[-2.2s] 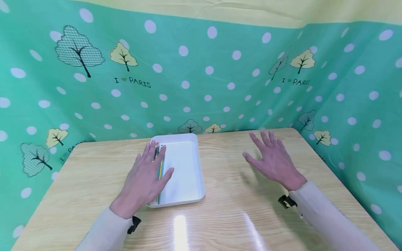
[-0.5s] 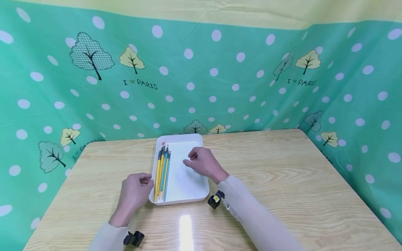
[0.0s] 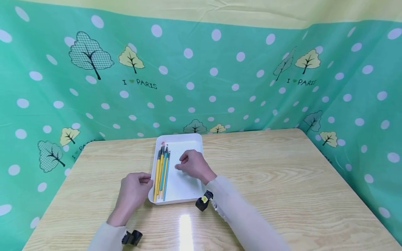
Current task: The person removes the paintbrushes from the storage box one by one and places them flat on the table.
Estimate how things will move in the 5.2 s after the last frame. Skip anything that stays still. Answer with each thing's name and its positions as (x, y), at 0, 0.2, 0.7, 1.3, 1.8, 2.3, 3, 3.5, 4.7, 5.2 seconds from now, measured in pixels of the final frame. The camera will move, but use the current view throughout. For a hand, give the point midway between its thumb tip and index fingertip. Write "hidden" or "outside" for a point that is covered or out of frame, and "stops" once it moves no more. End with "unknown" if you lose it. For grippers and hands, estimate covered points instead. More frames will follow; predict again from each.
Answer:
thin yellow paintbrush: (163, 175) (163, 175) (163, 175) (163, 175) (161, 177) (164, 177) (172, 172) (183, 169) (212, 165) (214, 165)
right hand: (175, 166) (172, 167) (166, 169) (162, 172) (160, 172) (160, 172) (167, 166) (179, 163) (210, 160) (212, 162)

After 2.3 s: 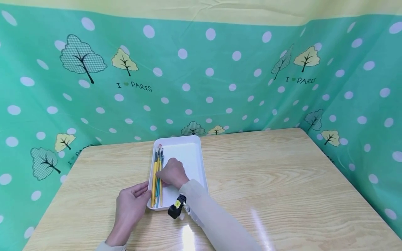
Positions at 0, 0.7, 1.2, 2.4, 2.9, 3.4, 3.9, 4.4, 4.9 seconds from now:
thin yellow paintbrush: (161, 181) (169, 176) (180, 173) (211, 168) stops
right hand: (157, 176) (164, 170) (176, 167) (208, 163) (210, 165) (211, 167) (210, 167) (207, 161) (194, 158)

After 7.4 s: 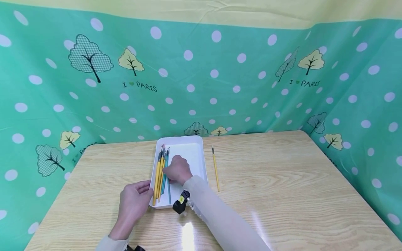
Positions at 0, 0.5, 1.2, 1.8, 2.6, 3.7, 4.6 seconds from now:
thin teal paintbrush: (168, 179) (171, 177) (178, 174) (187, 171) (204, 168) (225, 166) (227, 167)
right hand: (164, 171) (168, 171) (172, 168) (182, 165) (202, 161) (223, 161) (225, 163)

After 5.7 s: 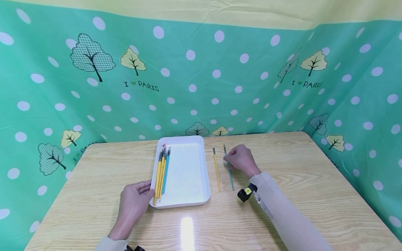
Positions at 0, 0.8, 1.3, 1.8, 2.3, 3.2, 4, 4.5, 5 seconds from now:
right hand: (224, 161) (202, 157) (184, 159) (168, 166) (161, 174) (156, 180) (154, 183) (157, 182) (160, 178)

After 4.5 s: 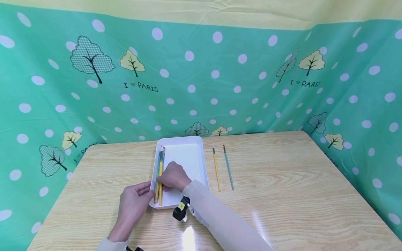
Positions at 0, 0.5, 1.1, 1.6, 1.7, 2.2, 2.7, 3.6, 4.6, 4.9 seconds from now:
thick yellow paintbrush: (161, 178) (165, 176) (172, 172) (181, 169) (183, 169) (195, 166) (206, 164) (230, 162) (238, 163) (237, 164)
right hand: (157, 182) (160, 178) (167, 175) (177, 171) (179, 171) (190, 168) (202, 166) (227, 164) (237, 166) (236, 167)

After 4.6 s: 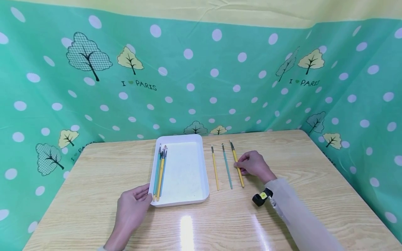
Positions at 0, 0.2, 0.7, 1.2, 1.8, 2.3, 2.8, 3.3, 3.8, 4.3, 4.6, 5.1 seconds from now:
right hand: (235, 165) (235, 166) (235, 167) (235, 164) (219, 159) (203, 159) (186, 163) (168, 169) (158, 176) (156, 179) stops

